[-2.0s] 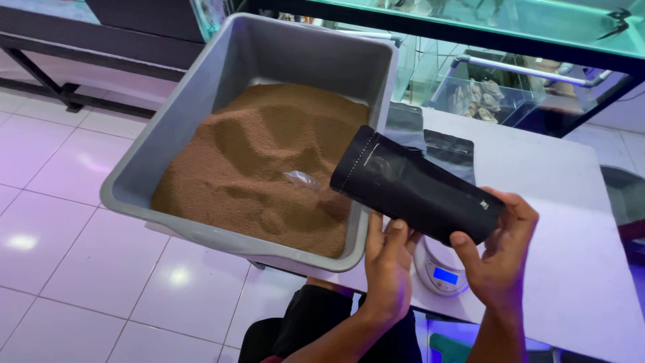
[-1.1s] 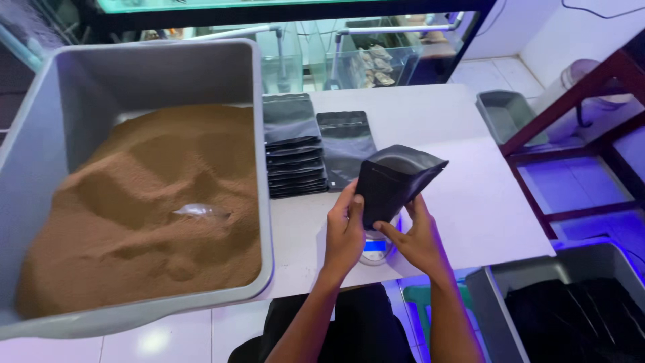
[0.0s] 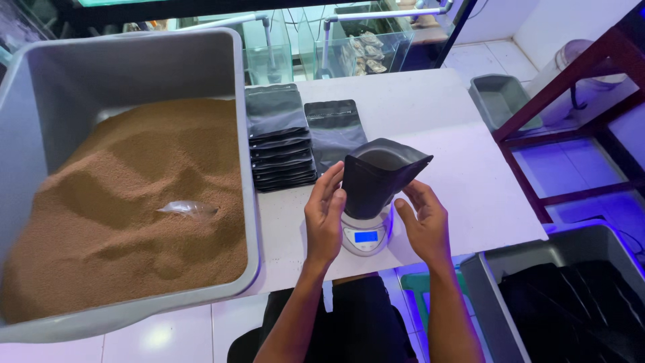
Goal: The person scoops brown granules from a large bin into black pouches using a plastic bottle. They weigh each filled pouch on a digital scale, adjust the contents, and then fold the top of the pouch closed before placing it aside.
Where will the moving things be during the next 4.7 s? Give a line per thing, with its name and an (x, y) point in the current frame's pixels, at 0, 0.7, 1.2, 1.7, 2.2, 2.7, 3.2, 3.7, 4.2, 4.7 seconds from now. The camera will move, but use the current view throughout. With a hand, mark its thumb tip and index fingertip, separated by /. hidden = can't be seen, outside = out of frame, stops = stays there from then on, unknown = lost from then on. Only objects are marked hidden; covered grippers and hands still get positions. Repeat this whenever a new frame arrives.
black stand-up pouch with granules: (379, 178) (379, 179) (321, 172) (294, 179) (287, 180) (288, 181) (282, 184) (287, 181) (306, 176) (369, 172)
left hand: (340, 190)/(339, 162) (350, 188)/(356, 176) (296, 201)/(303, 199) (282, 210)/(271, 185) (278, 211)/(272, 186) (277, 212)/(272, 189) (285, 213)/(273, 193) (287, 213)/(271, 188) (286, 207)/(282, 182) (335, 186)/(343, 169)
right hand: (396, 200)/(401, 180) (369, 218)/(394, 183) (350, 227)/(391, 168) (332, 224)/(367, 159) (327, 217)/(350, 154) (330, 218)/(354, 156) (323, 218)/(342, 153) (329, 216)/(349, 152) (336, 224)/(354, 171) (350, 223)/(378, 186)

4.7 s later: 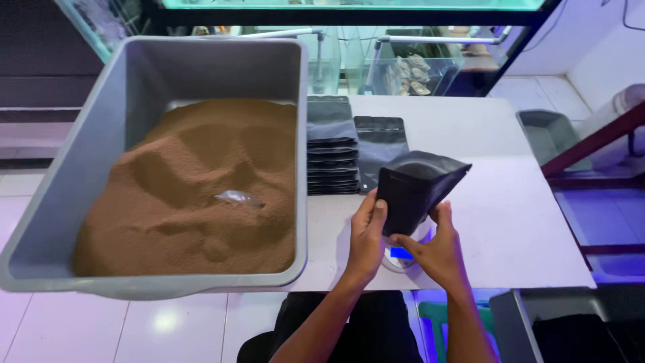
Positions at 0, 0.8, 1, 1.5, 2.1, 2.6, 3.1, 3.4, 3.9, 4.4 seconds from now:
black stand-up pouch with granules: (414, 192) (424, 196) (423, 197) (423, 197) (406, 197) (359, 184) (347, 181) (342, 183) stops
left hand: (382, 200)/(391, 185) (390, 201)/(391, 176) (388, 202)/(388, 177) (392, 202)/(387, 178) (373, 204)/(367, 206) (338, 212)/(333, 199) (336, 217)/(327, 190) (335, 218)/(322, 188) stops
right hand: (389, 239)/(422, 207) (433, 222)/(450, 199) (437, 223)/(450, 201) (441, 220)/(451, 202) (409, 248)/(439, 201) (393, 241)/(440, 188) (390, 225)/(425, 165) (386, 220)/(417, 156) (381, 217)/(409, 152) (382, 219)/(410, 152)

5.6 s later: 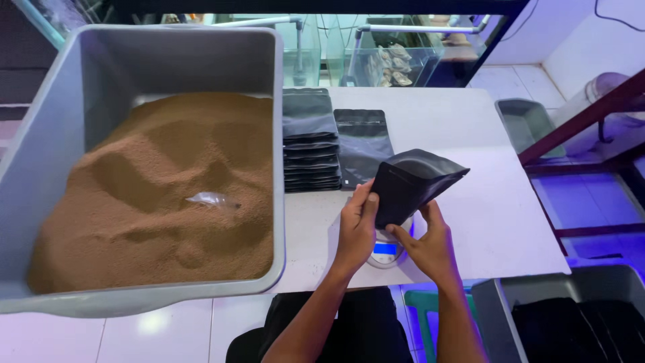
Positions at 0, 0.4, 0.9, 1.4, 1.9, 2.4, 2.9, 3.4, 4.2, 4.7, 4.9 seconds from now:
black stand-up pouch with granules: (409, 187) (408, 192) (407, 191) (409, 194) (401, 205) (404, 210) stops
left hand: (373, 195)/(384, 181) (370, 193)/(375, 167) (373, 192)/(369, 163) (388, 191)/(385, 177) (401, 204)/(391, 175) (417, 206)/(415, 194) (420, 202)/(418, 198) (416, 202)/(415, 196) (418, 205)/(416, 197) (405, 203)/(401, 194) (404, 204)/(401, 196)
right hand: (386, 229)/(410, 199) (404, 225)/(429, 189) (424, 215)/(446, 184) (428, 195)/(432, 185) (412, 212)/(429, 180) (413, 206)/(422, 195) (415, 198)/(422, 197) (421, 201)/(428, 195) (429, 206)/(438, 205) (440, 207)/(450, 204) (439, 208)/(450, 208)

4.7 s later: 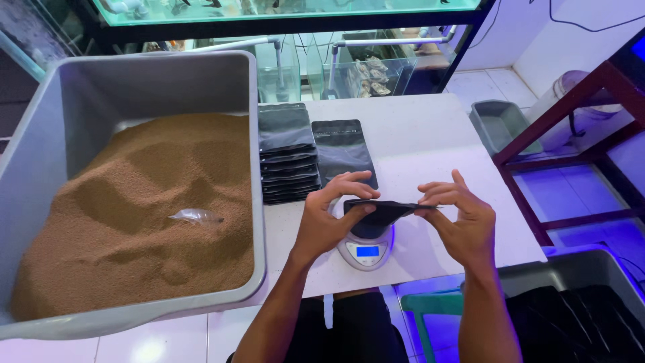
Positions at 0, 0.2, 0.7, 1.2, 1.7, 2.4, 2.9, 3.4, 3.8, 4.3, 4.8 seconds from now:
black stand-up pouch with granules: (378, 216) (378, 216) (379, 217) (378, 219) (377, 216) (377, 217) (377, 216) (425, 222) (536, 278) (593, 358) (533, 348)
left hand: (378, 206)/(373, 198) (377, 207)/(373, 200) (380, 210)/(375, 207) (389, 211)/(383, 210) (381, 206)/(382, 203) (378, 211)/(379, 183) (367, 203)/(363, 203) (413, 202)/(412, 197) (532, 255)/(539, 246) (600, 336)/(612, 335) (521, 327)/(526, 327)
right hand: (413, 208)/(422, 204) (412, 209)/(422, 207) (390, 217)/(399, 202) (388, 212)/(395, 209) (407, 206)/(402, 199) (410, 205)/(419, 198) (408, 207)/(419, 203) (450, 212)/(456, 212) (576, 283)/(588, 287) outside (552, 358)/(554, 350)

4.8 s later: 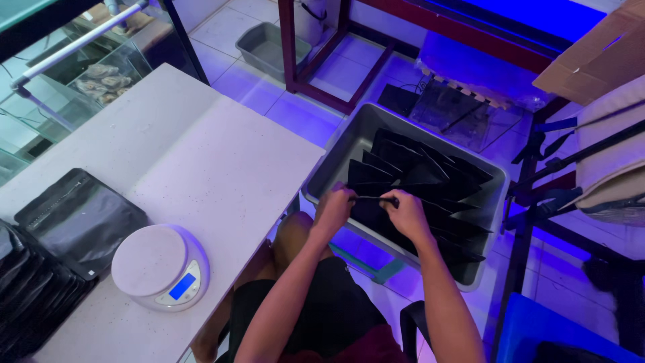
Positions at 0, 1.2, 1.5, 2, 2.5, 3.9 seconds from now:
empty black stand-up pouch: (81, 223) (81, 223) (81, 223) (81, 223) (63, 221) (38, 271)
left hand: (356, 203)/(358, 199) (269, 186)/(259, 162) (178, 234)/(174, 219) (148, 300)/(141, 287) (116, 325)/(114, 308) (78, 306)/(54, 280)
right hand: (381, 206)/(379, 199) (285, 205)/(285, 153) (183, 207)/(166, 175) (114, 270)/(73, 237) (75, 221)/(81, 219) (95, 337)/(49, 277)

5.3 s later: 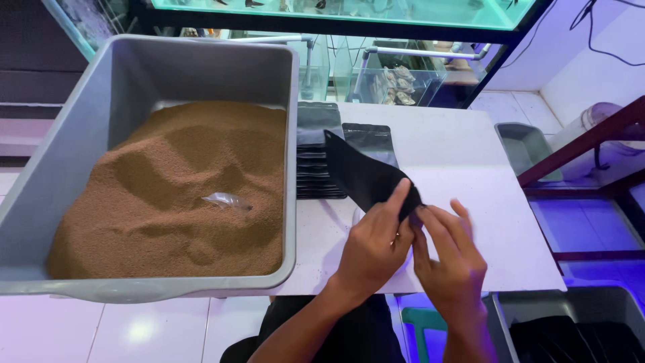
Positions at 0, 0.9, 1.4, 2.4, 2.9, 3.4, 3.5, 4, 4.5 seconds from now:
empty black stand-up pouch: (371, 178) (412, 203) (415, 193) (420, 186) (415, 204) (428, 187) (434, 177) (441, 201) (359, 129)
left hand: (409, 217)/(403, 185) (368, 176)/(365, 160) (366, 176)/(364, 180) (355, 177)/(360, 177) (355, 173)/(355, 175) (355, 164)/(347, 159) (403, 195)/(369, 153) (454, 241)/(434, 162) (402, 177)/(316, 86)
right hand: (417, 224)/(419, 212) (451, 264)/(435, 228) (454, 221)/(441, 218) (446, 220)/(453, 219) (434, 251)/(444, 220) (465, 225)/(477, 216) (470, 220)/(474, 226) (461, 258)/(500, 220) (359, 215)/(384, 123)

